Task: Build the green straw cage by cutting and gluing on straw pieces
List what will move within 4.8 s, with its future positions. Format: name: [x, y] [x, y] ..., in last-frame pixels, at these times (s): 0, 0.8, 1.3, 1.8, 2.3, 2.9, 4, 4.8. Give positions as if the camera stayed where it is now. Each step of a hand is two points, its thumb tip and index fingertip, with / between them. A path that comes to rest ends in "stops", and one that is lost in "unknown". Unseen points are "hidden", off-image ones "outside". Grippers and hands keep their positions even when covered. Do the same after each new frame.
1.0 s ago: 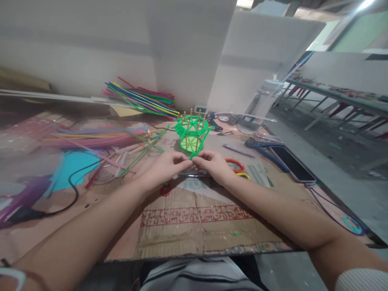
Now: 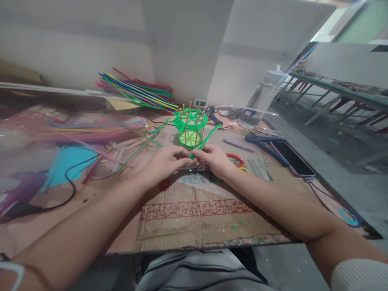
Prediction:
green pipe cleaner straw piece: [202, 144] [204, 144] [203, 144] [203, 144] [204, 146] [195, 139] [187, 124] [202, 138]
red and yellow handled scissors: [235, 164] [235, 164] [235, 164] [235, 164] [235, 164] [235, 164] [236, 160] [226, 172]
left hand: [191, 160]/[192, 161] [195, 160]/[193, 166] [194, 161]/[190, 170] [192, 160]/[190, 168] [195, 160]/[197, 161] [188, 154]/[185, 161] [181, 143]/[175, 150] [189, 159]/[183, 164]
right hand: [191, 151]/[194, 156] [188, 154]/[195, 162] [190, 151]/[195, 156] [188, 154]/[193, 158] [188, 155]/[192, 161] [193, 148]/[195, 146] [227, 169]/[225, 156] [217, 185]/[209, 169]

